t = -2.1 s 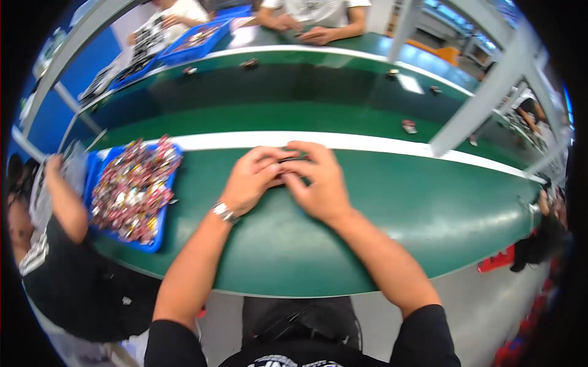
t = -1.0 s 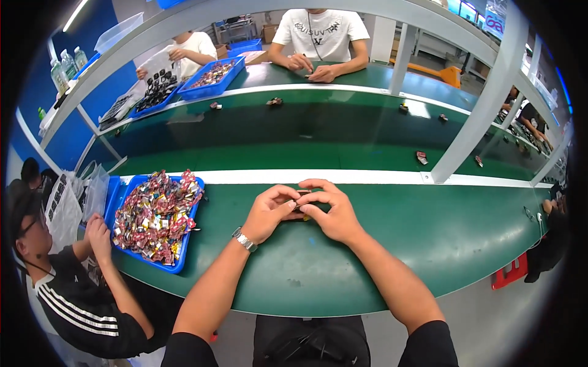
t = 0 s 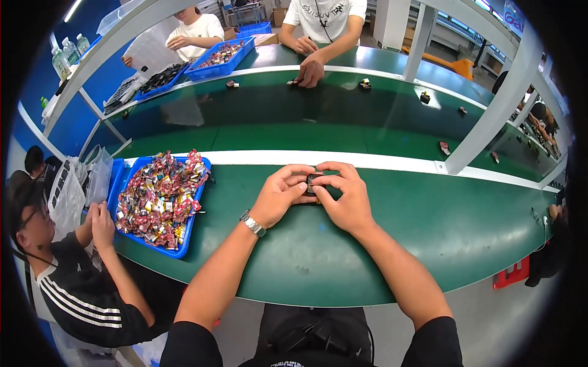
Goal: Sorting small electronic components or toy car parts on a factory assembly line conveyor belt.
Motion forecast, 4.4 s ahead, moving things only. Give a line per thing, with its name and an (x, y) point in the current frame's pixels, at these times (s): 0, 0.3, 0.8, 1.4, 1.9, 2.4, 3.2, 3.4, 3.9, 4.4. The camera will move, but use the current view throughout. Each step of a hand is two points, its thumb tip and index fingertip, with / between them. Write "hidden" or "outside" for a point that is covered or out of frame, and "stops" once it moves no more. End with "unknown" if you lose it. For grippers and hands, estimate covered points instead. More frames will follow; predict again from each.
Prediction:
small black casing with red circuit board: (313, 184) (318, 184) (324, 185) (325, 181) (335, 179) (293, 184) (284, 190) (301, 197) (308, 172) (299, 139)
left hand: (306, 183)/(310, 170) (303, 182)/(309, 170) (302, 183)/(310, 173) (302, 182)/(308, 174) (300, 179)/(307, 171) (305, 179)/(310, 171) (305, 178)/(309, 172) (308, 183)/(310, 177) (297, 174)/(299, 169) (303, 180)/(301, 184)
right hand: (319, 188)/(317, 183) (316, 191)/(313, 185) (315, 192)/(310, 186) (315, 193)/(312, 184) (313, 192)/(311, 182) (316, 187)/(318, 181) (314, 187)/(315, 177) (317, 184)/(317, 176) (341, 166)/(343, 161) (346, 138)/(349, 136)

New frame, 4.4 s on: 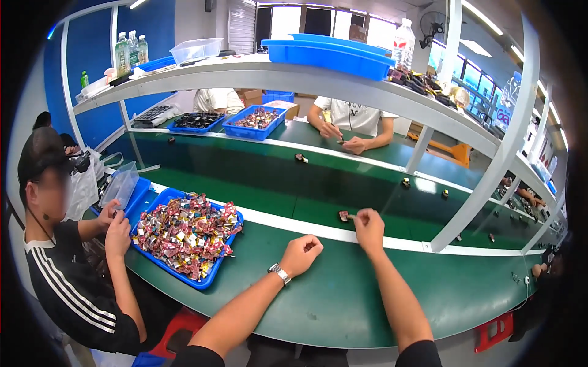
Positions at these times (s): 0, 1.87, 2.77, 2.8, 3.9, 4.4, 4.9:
small black casing with red circuit board: (345, 217) (370, 221) (418, 234) stops
left hand: (321, 246)/(318, 249) (312, 244)/(297, 249) (308, 238)/(296, 245) (308, 238)/(296, 245) (380, 306)/(374, 308) (372, 296)/(367, 299) (301, 230)/(310, 227)
right hand: (358, 218)/(361, 216) (371, 217)/(376, 223) (371, 234)/(374, 240) (370, 235)/(373, 241) (372, 234)/(377, 242) stops

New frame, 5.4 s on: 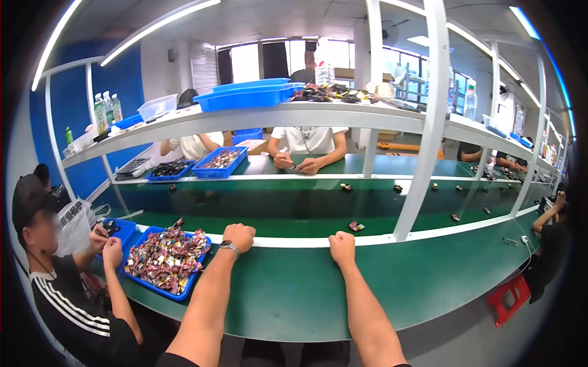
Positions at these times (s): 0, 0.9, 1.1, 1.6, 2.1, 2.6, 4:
small black casing with red circuit board: (178, 223) hidden hidden hidden (284, 253) (281, 256) (286, 249)
left hand: (248, 236)/(248, 240) (199, 213)/(197, 209) (194, 219)/(191, 213) (192, 216)/(192, 210) (285, 261)/(291, 249) (287, 266)/(293, 249) (287, 254)/(292, 247)
right hand: (333, 237)/(340, 245) (330, 236)/(338, 243) (337, 237)/(344, 244) (333, 237)/(343, 244) (287, 278)/(306, 278) (243, 350)/(238, 338) (296, 254)/(297, 248)

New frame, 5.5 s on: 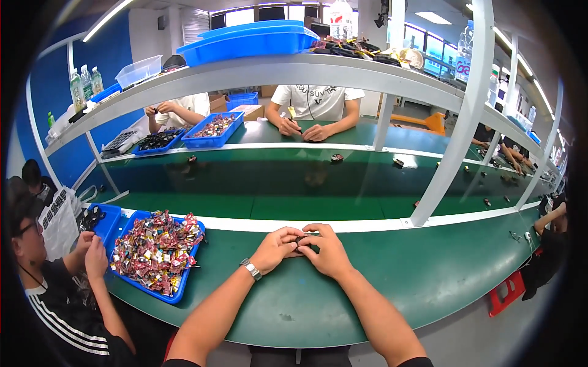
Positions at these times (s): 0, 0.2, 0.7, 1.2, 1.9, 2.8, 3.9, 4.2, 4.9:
small black casing with red circuit board: (300, 243) (304, 242) (308, 242) (313, 243) (319, 239) (312, 242) (318, 247) (318, 246) (321, 229)
left hand: (296, 244)/(302, 235) (296, 244)/(303, 235) (296, 244)/(302, 235) (294, 243)/(297, 235) (294, 242)/(297, 233) (293, 240)/(299, 231) (295, 240)/(299, 234) (296, 242)/(301, 234) (281, 226)/(282, 223)
right hand: (303, 249)/(302, 244) (303, 249)/(302, 244) (304, 248)/(301, 243) (300, 247)/(297, 240) (299, 247)/(297, 241) (302, 242)/(302, 236) (303, 243)/(305, 237) (305, 240)/(306, 235) (329, 219)/(329, 216)

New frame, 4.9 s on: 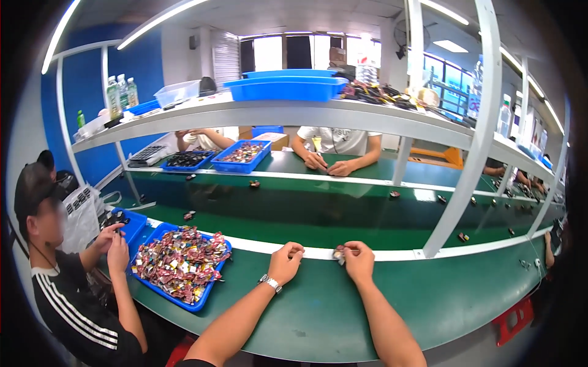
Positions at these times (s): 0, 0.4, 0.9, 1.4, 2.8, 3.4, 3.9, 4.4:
small black casing with red circuit board: (340, 254) (340, 238) (353, 235) stops
small black casing with red circuit board: (189, 216) (189, 216) (189, 216) hidden (319, 270) (317, 263) (319, 259) (323, 265)
left hand: (301, 252)/(302, 249) (302, 251)/(304, 251) (269, 213)/(273, 212) (201, 215)/(196, 212) (312, 278)/(320, 258) (313, 262)/(316, 256) (311, 262)/(316, 256) (313, 269)/(319, 259)
right hand: (346, 248)/(347, 245) (347, 233)/(347, 229) (328, 269)/(330, 267) (323, 273)/(325, 271) (319, 272)/(325, 265) (321, 270)/(326, 257) (322, 270)/(321, 263) (319, 272)/(319, 267)

